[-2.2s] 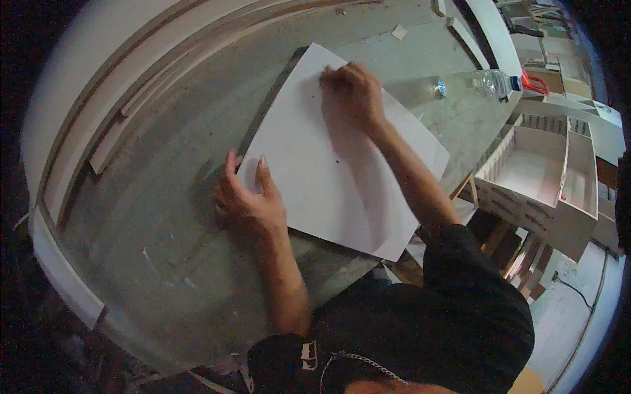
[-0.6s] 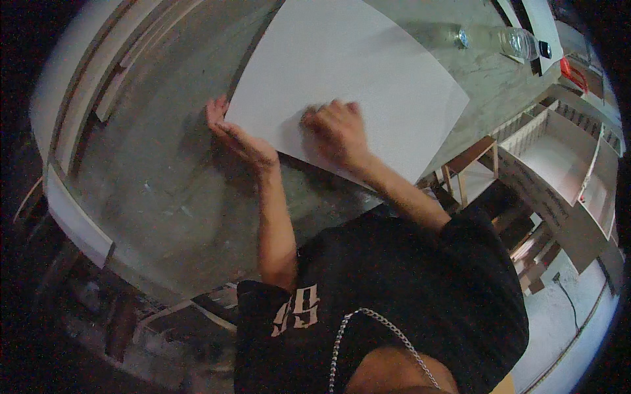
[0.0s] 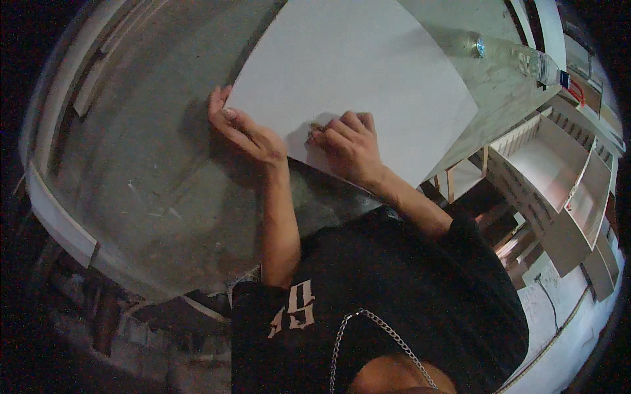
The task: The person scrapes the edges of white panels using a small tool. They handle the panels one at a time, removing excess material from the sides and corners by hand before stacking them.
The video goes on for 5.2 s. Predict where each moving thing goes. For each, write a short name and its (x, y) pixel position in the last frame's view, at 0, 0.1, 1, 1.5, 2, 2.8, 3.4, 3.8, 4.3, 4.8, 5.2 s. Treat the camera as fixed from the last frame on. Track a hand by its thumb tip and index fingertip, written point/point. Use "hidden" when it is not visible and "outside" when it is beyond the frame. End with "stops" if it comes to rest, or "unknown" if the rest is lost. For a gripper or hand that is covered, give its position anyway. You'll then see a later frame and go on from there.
white rectangular panel: (350, 91) (349, 90) (354, 83) (359, 72) (347, 74) (347, 65) (341, 58) (338, 58) (340, 66) stops
small crumpled scrubbing wad: (314, 132) (313, 117) (315, 164) outside outside outside outside outside outside outside outside
left hand: (228, 113)/(223, 90) (229, 111)/(222, 89) (299, 105)/(238, 86) (282, 78)/(231, 63) (286, 85)/(227, 72) outside outside outside stops
right hand: (322, 135)/(320, 135) (320, 125)/(318, 125) (328, 169)/(325, 169) outside outside outside outside outside outside outside outside

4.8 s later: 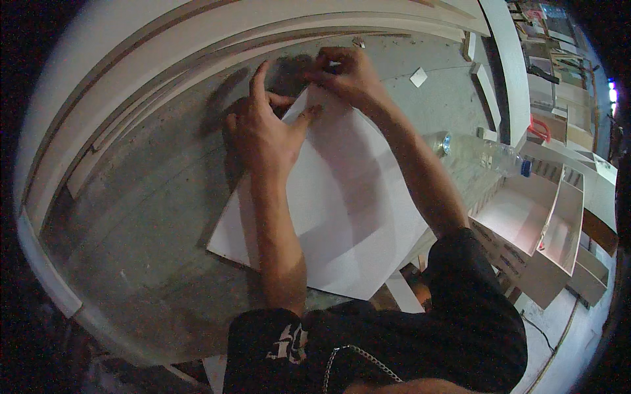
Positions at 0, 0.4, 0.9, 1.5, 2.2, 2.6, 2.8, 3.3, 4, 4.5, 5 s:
small crumpled scrubbing wad: (308, 72) (311, 79) (305, 79) (336, 48) (298, 101) (274, 129) (266, 131) (291, 114) (265, 157) (250, 171) (266, 141)
left hand: (314, 113)/(269, 69) (313, 113)/(268, 70) (314, 112)/(267, 68) (310, 113)/(262, 72) (381, 201)/(349, 159) (380, 202)/(345, 158) (380, 204)/(349, 160) (382, 205)/(350, 161) (381, 203)/(353, 158) (382, 200)/(354, 157) (380, 204)/(351, 161)
right hand: (306, 73)/(313, 73) (315, 84)/(315, 79) (310, 84)/(306, 81) (334, 56)/(333, 52) (302, 113)/(291, 108) (291, 130)/(279, 125) (279, 138)/(271, 134) (295, 113)/(285, 106) (284, 150)/(273, 149) (272, 161)/(265, 159) (274, 147)/(267, 146)

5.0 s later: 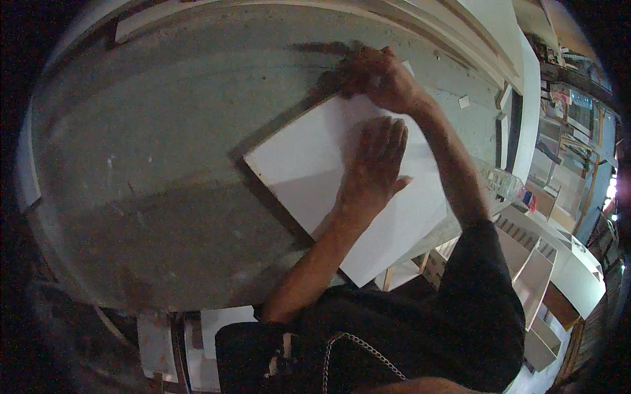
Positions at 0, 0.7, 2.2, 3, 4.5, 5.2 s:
white rectangular panel: (359, 169) (356, 170) (360, 169) (353, 171) (379, 191) (375, 186)
small crumpled scrubbing wad: (343, 85) (324, 94) (311, 148) (363, 90) (337, 99) (326, 109)
left hand: (412, 182)/(405, 133) (410, 182)/(403, 133) (380, 249)/(401, 217) (379, 258)/(401, 219) (259, 154)/(219, 183) (275, 154)/(239, 172)
right hand: (346, 93)/(342, 89) (334, 99)/(323, 94) (344, 141)/(342, 134) (369, 100)/(367, 96) (343, 99)/(336, 91) (336, 107)/(333, 103)

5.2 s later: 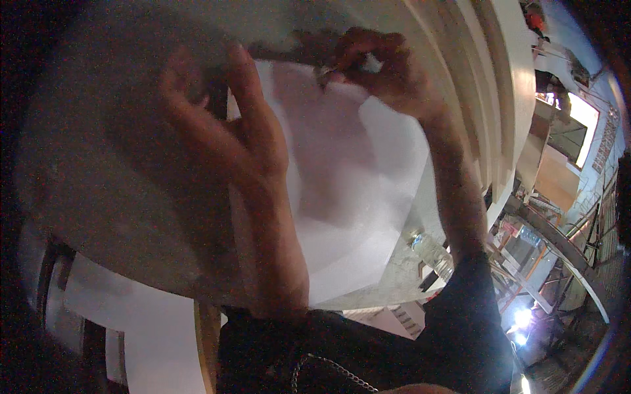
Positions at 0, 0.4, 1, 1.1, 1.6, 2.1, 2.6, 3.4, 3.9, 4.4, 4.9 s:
white rectangular panel: (333, 187) (336, 188) (340, 187) (339, 180) (340, 180) (340, 176) (346, 171) (337, 179) (334, 184) (333, 183) (334, 169)
small crumpled scrubbing wad: (324, 75) (351, 81) (359, 76) (340, 71) (305, 67) (353, 78) (293, 57) (248, 42) (329, 67) (329, 63) (321, 61)
left hand: (241, 57)/(182, 62) (233, 55)/(181, 58) (227, 58)/(186, 55) (232, 54)/(193, 51) (234, 54)/(191, 50) (227, 57)/(189, 53) (226, 46)/(194, 37) (218, 39)/(195, 29) (197, 52)/(182, 39) (189, 53)/(182, 37) (204, 55)/(193, 37)
right hand: (336, 80)/(337, 73) (359, 81)/(360, 81) (351, 76)/(350, 73) (328, 67)/(329, 66) (324, 66)/(324, 65) (337, 72)/(340, 71) (309, 58)/(317, 54) (272, 38)/(272, 35) (343, 79)/(333, 70) (345, 74)/(334, 57) (320, 59)/(313, 54)

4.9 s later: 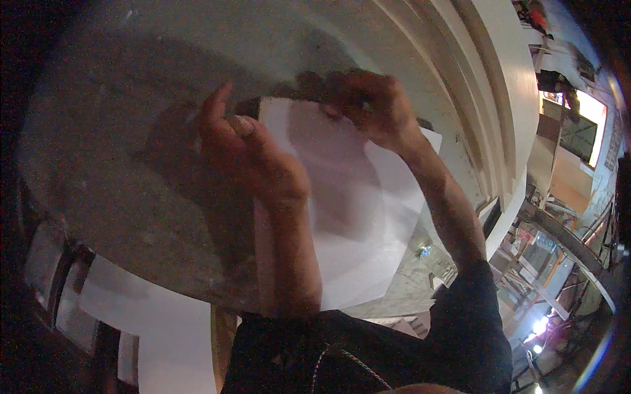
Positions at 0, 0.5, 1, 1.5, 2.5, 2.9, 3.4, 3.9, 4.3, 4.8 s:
small crumpled scrubbing wad: (329, 106) (310, 104) (362, 104) (341, 119) (283, 102) (294, 103) (319, 114) (335, 121) (309, 113) (293, 110)
left hand: (235, 120)/(219, 92) (237, 127)/(212, 90) (231, 129)/(212, 90) (223, 130)/(210, 92) (205, 127)/(202, 82) (194, 128)/(195, 82) (202, 136)/(203, 89) (212, 139)/(214, 93) (214, 139)/(217, 91) (203, 138)/(212, 89)
right hand: (329, 104)/(323, 101) (322, 106)/(318, 99) (355, 100)/(357, 96) (328, 113)/(330, 112) (301, 94)/(304, 92) (299, 100)/(305, 104) (317, 110)/(325, 102) (323, 116)/(330, 114) (305, 104)/(311, 100) (298, 106)/(301, 103)

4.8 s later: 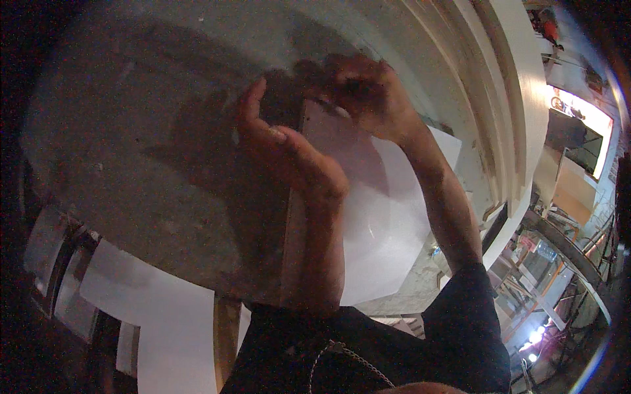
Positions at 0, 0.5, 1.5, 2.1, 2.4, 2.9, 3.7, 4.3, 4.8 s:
white rectangular panel: (369, 209) (355, 240) (355, 240) (355, 240) (355, 240) (355, 240) (353, 233) (350, 236) (358, 232)
small crumpled scrubbing wad: (323, 99) (321, 102) hidden hidden hidden hidden hidden (300, 163) (304, 140)
clear plastic bottle with blue cap: (445, 262) (445, 262) (468, 264) (418, 255) (458, 267) (469, 273) stops
left hand: (234, 117)/(241, 69) (203, 151)/(227, 96) (438, 283)/(466, 245) (429, 289)/(435, 258) (446, 287)/(462, 251) (424, 291)/(440, 270) (287, 264)/(297, 242) (283, 261)/(302, 237) (258, 267)/(287, 236)
right hand: (329, 96)/(333, 93) (311, 119)/(311, 106) (490, 305)/(498, 303) (452, 258)/(448, 249) (477, 281)/(482, 274) (458, 314)/(469, 303) (279, 179)/(271, 140) (304, 171)/(312, 156) (292, 165)/(289, 147)

